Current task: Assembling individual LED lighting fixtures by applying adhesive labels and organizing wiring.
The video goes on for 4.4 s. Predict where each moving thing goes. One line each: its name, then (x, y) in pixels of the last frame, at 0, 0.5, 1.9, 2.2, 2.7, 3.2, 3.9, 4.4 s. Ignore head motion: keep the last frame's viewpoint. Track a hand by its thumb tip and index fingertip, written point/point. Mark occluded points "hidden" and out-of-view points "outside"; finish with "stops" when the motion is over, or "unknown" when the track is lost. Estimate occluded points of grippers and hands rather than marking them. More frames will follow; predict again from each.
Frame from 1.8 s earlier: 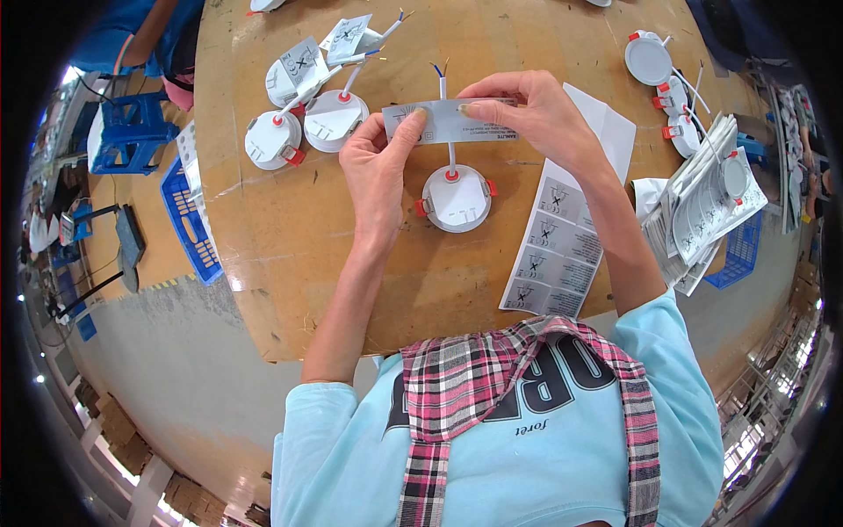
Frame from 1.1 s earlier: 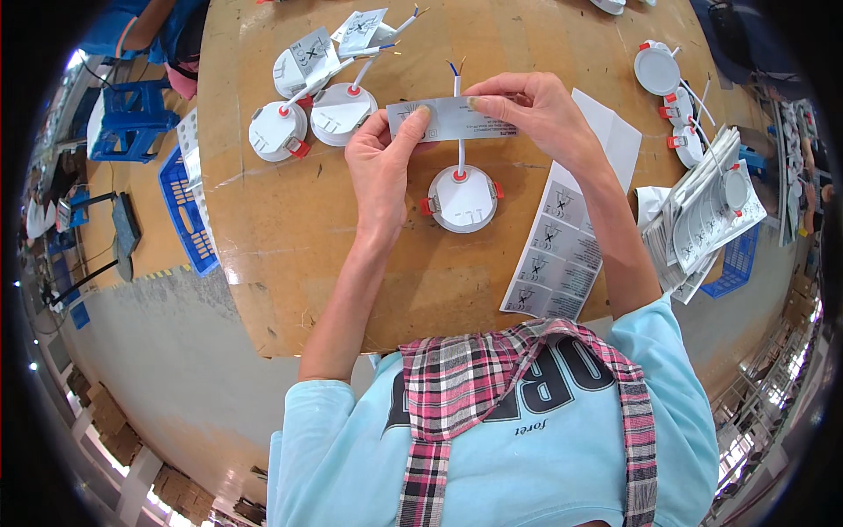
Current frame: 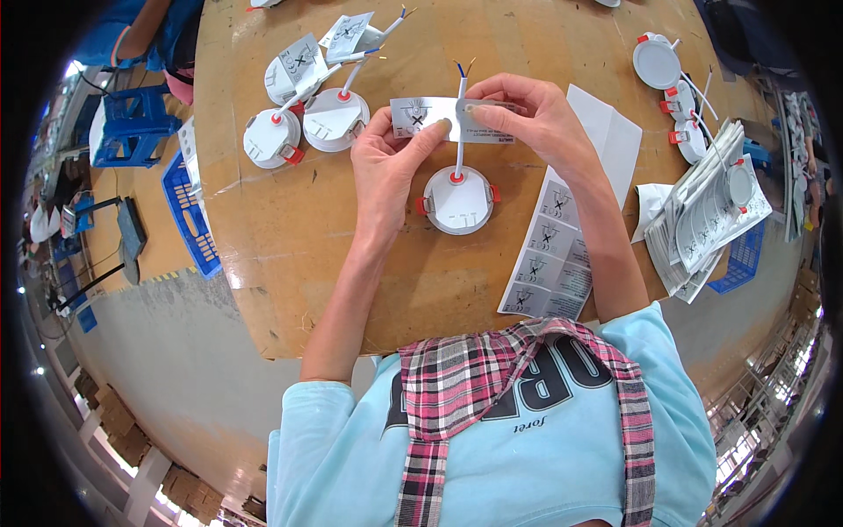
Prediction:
silver adhesive label: (453, 120) (459, 123) (466, 146) (454, 139) (472, 154) (478, 154) (470, 151) (461, 148)
white round LED downlight with cable: (458, 200) (457, 205) (471, 214) stops
left hand: (436, 122)/(428, 112) (442, 126)/(435, 113) (474, 197)/(462, 186) (474, 192)/(465, 185) (482, 189)/(471, 182) (422, 161)/(417, 101) (476, 123)/(485, 117) (431, 82)/(456, 68)
right hand: (477, 109)/(469, 100) (477, 123)/(472, 108) (488, 140)/(488, 129) (487, 119)/(495, 98) (489, 134)/(497, 116) (500, 123)/(503, 112) (500, 124)/(505, 115) (500, 128)/(495, 107)

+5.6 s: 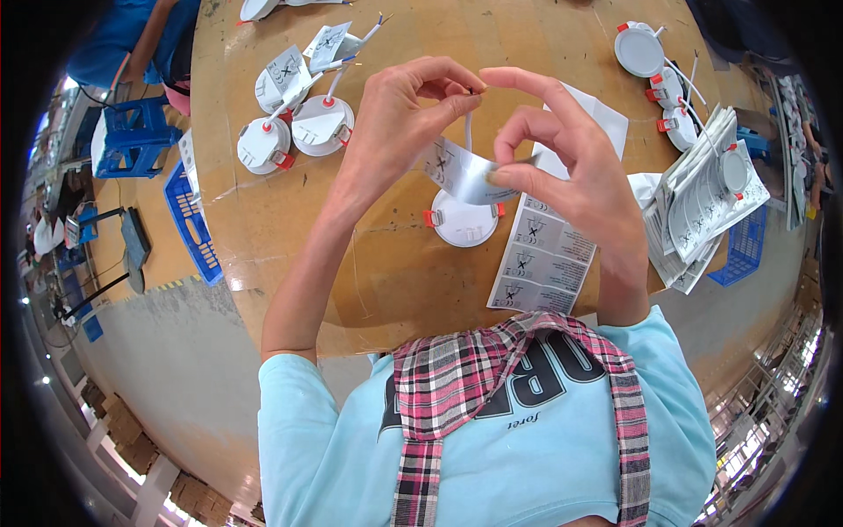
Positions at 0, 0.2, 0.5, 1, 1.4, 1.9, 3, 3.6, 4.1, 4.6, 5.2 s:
silver adhesive label: (466, 175) (469, 162) (479, 160) (478, 153) (473, 148) (469, 141) (474, 145) (481, 151) (477, 136) (482, 131) (476, 138)
left hand: (473, 101)/(471, 88) (453, 65)/(455, 51) (469, 143)/(459, 137) (445, 137)/(439, 141) (462, 136)/(451, 139) (453, 127)/(445, 132) (460, 129)/(453, 133) (472, 134)/(462, 135) (460, 125)/(446, 110) (498, 155)/(451, 101) (489, 162)/(441, 99)
right hand: (500, 172)/(492, 84) (505, 168)/(491, 86) (507, 164)/(492, 92) (514, 153)/(512, 109) (499, 143)/(502, 146) (493, 136)/(495, 137) (505, 139)/(511, 129) (499, 134)/(507, 121) (493, 137)/(497, 135) (498, 129)/(501, 135) (491, 130)/(498, 134)

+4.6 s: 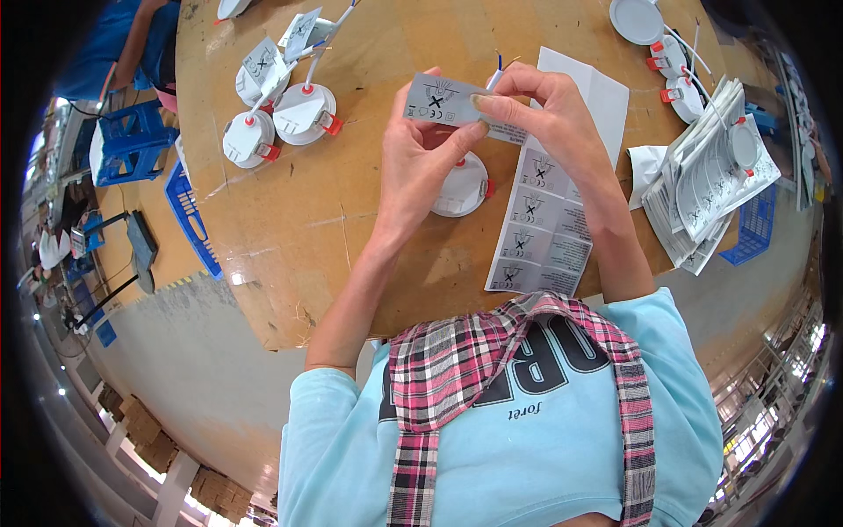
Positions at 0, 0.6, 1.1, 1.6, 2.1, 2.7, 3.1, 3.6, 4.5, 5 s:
silver adhesive label: (466, 107) (461, 114) (462, 110) (456, 135) (442, 162) (455, 129) (449, 116) (465, 126) (469, 134) (459, 126)
white round LED downlight with cable: (456, 184) (454, 191) (445, 193) (445, 184) (442, 189) (437, 185) (440, 184) (434, 187) (442, 196) (453, 187)
left hand: (484, 131)/(433, 78) (476, 139)/(422, 77) (476, 147)/(423, 82) (419, 94)/(438, 68) (484, 109)/(513, 105) (450, 104)/(452, 107) (445, 102)/(444, 102) (449, 100)/(447, 101) (491, 99)/(489, 96) (469, 98)/(464, 95)
right hand: (482, 104)/(488, 110) (475, 105)/(485, 109) (484, 105)/(486, 117) (485, 136)/(482, 117) (481, 159)/(476, 135) (476, 134)/(487, 117) (471, 127)/(486, 112) (485, 103)/(486, 113) (488, 144)/(489, 117) (486, 137)/(493, 123)

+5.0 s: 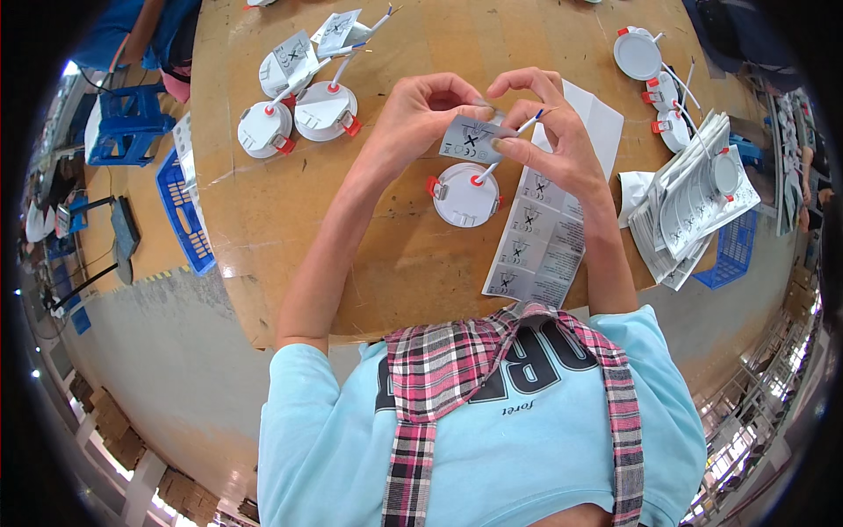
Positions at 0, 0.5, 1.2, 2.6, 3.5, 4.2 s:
silver adhesive label: (476, 140) (468, 148) (464, 118) (475, 133) (510, 104) (478, 110)
white round LED downlight with cable: (466, 195) (459, 192) (462, 176) (442, 167) (440, 163) (456, 168)
left hand: (488, 115)/(481, 112) (473, 107)/(469, 107) (470, 164)/(470, 147) (466, 138)/(466, 123) (454, 178)/(430, 123) (448, 100)/(445, 98)
right hand: (500, 152)/(507, 140) (485, 158)/(492, 140) (491, 136)/(492, 113) (517, 166)/(505, 86) (520, 104)/(514, 102) (495, 104)/(489, 94)

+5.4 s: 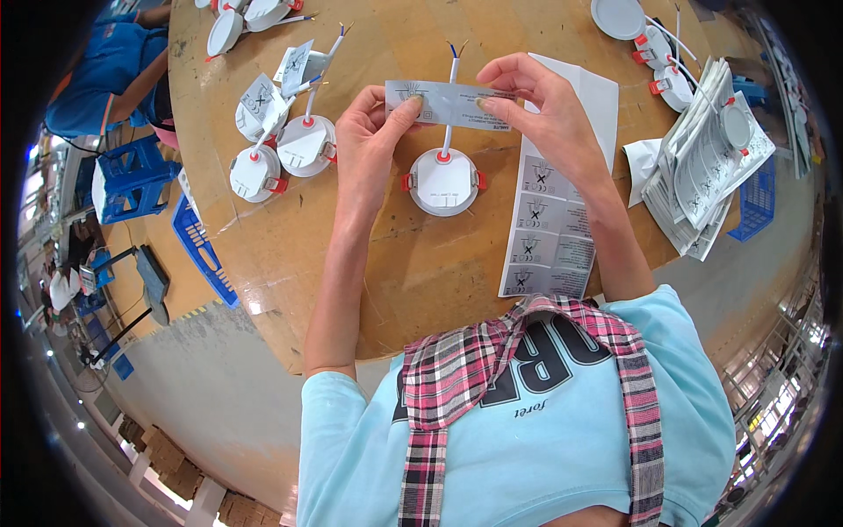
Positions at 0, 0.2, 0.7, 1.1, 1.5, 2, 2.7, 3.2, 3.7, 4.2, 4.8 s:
silver adhesive label: (450, 104) (449, 104) (449, 103) (451, 98) (450, 99) (449, 101) (455, 103) (459, 111) (442, 129) (445, 128) (451, 108)
left hand: (415, 100)/(416, 95) (420, 102)/(415, 96) (422, 101)/(415, 90) (423, 97)/(418, 88) (421, 95)/(419, 90) (424, 96)/(422, 90) (437, 100)/(438, 91) (439, 102)/(439, 100) (458, 105)/(477, 79) (456, 102)/(468, 95) (427, 102)/(439, 100)
right hand: (488, 103)/(486, 85) (486, 104)/(486, 85) (487, 102)/(486, 79) (486, 96)/(488, 74) (486, 96)/(487, 74) (490, 92)/(488, 72) (477, 92)/(486, 72) (468, 112)/(479, 110) (466, 135)/(466, 115) (467, 125)/(467, 104) (470, 101)/(478, 95)

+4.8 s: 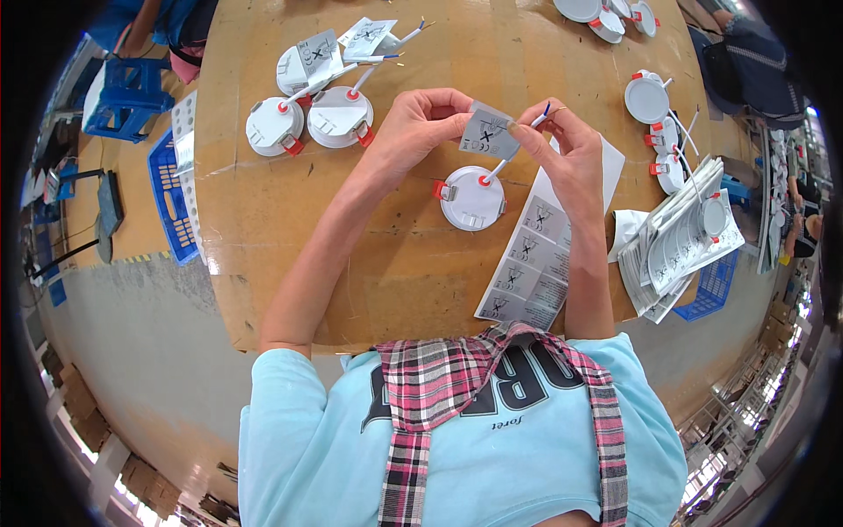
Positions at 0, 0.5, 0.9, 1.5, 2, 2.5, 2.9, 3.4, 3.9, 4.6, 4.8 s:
silver adhesive label: (491, 132) (492, 131) (490, 126) (492, 143) (495, 139) (484, 137) (492, 139) (498, 141) (483, 124) (480, 145) (479, 140)
white round LED downlight with cable: (472, 198) (470, 198) (463, 194) (458, 197) (464, 200) (466, 193) (463, 196) (483, 205) (441, 173) (437, 195) (435, 195)
left hand: (472, 119)/(481, 121) (478, 117)/(481, 119) (468, 116)/(476, 116) (477, 116)/(478, 119) (483, 123)/(481, 124) (473, 112)/(473, 112) (480, 114)/(478, 117) (482, 113)/(479, 114) (472, 122)/(481, 115) (462, 124)/(460, 122) (461, 123)/(459, 124)
right hand: (513, 132)/(519, 129) (510, 135)/(521, 131) (502, 139)/(516, 128) (509, 146)/(518, 140) (512, 146)/(523, 144) (519, 139)/(520, 120) (509, 169)/(507, 148) (512, 168)/(511, 150) (511, 155)/(502, 133) (509, 158)/(508, 150) (507, 154)/(505, 147)

